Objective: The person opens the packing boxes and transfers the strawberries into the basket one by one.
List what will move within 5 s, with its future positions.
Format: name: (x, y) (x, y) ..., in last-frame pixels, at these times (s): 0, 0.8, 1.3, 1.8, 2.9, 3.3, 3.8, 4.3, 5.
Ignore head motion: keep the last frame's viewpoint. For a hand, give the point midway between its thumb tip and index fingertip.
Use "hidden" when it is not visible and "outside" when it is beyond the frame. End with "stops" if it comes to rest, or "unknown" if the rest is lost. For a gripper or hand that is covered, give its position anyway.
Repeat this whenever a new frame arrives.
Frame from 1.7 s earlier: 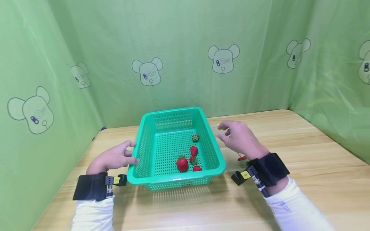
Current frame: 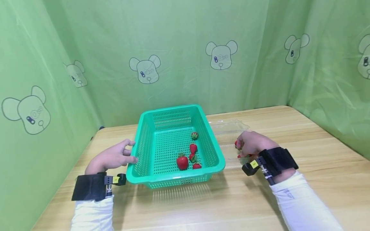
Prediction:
red strawberry with leafy cap: (236, 144) (235, 151) (235, 151) (234, 145) (234, 139) (233, 138) (233, 137) (232, 137) (229, 138)
right hand: (249, 153) (246, 158) (246, 157) (242, 151) (237, 144) (236, 143) (237, 143) (236, 141) (234, 140)

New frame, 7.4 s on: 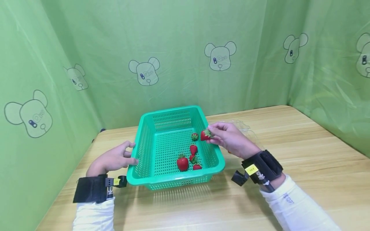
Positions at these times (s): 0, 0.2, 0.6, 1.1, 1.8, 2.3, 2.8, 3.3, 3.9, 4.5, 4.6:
red strawberry with leafy cap: (206, 135) (191, 163) stops
small strawberry with green stem: (230, 150) (230, 150) (230, 150) (230, 150) (227, 148) (226, 144) (226, 140) (227, 138) (225, 135) (224, 131) (224, 130)
right hand: (216, 129) (216, 128) (225, 123) (234, 138) (237, 151) (232, 148) (230, 145) (229, 142) (227, 138) (225, 134) (224, 133)

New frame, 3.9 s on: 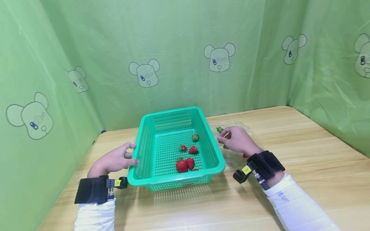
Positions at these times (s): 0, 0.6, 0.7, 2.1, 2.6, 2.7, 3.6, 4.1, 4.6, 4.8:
small strawberry with green stem: (225, 135) (224, 131) (224, 131) (207, 145) (199, 160) stops
right hand: (227, 139) (225, 135) (224, 134) (216, 132) (221, 130) (224, 131) (248, 145) (252, 151) (249, 154) (248, 154)

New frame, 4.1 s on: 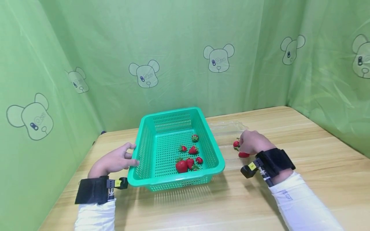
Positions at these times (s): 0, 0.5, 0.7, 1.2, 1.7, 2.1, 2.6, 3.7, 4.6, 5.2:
plump red strawberry: (244, 154) (239, 155) (239, 155) (237, 152) (233, 145) (231, 145) (228, 145) (221, 142) (219, 135) (211, 135)
right hand: (251, 151) (249, 154) (247, 154) (246, 152) (241, 147) (238, 146) (234, 144) (227, 140) (226, 133) (219, 133)

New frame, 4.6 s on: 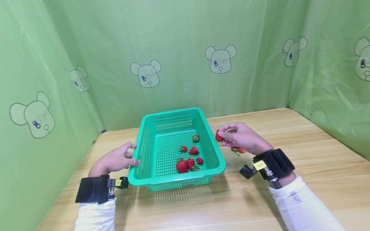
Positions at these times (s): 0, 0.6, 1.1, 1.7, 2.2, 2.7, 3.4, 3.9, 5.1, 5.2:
plump red strawberry: (220, 136) (212, 136) (205, 141) (205, 167) stops
orange-red strawberry: (242, 150) hidden hidden hidden hidden hidden hidden hidden (231, 150) (230, 150)
right hand: (227, 134) (220, 134) (213, 139) (222, 132) (236, 134) (243, 146) (246, 152) (248, 152) (237, 146) (236, 146)

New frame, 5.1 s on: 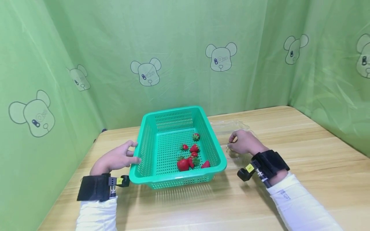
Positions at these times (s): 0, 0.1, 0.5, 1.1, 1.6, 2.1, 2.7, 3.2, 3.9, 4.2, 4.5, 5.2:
orange-red strawberry: (232, 148) (231, 148) (229, 146) (227, 144) (224, 140) (221, 138) (219, 136) (216, 135) (199, 164) stops
right hand: (237, 144) (237, 144) (234, 142) (232, 140) (231, 138) (229, 136) (227, 133) (224, 133) (221, 133) (224, 131) (229, 134) (237, 145)

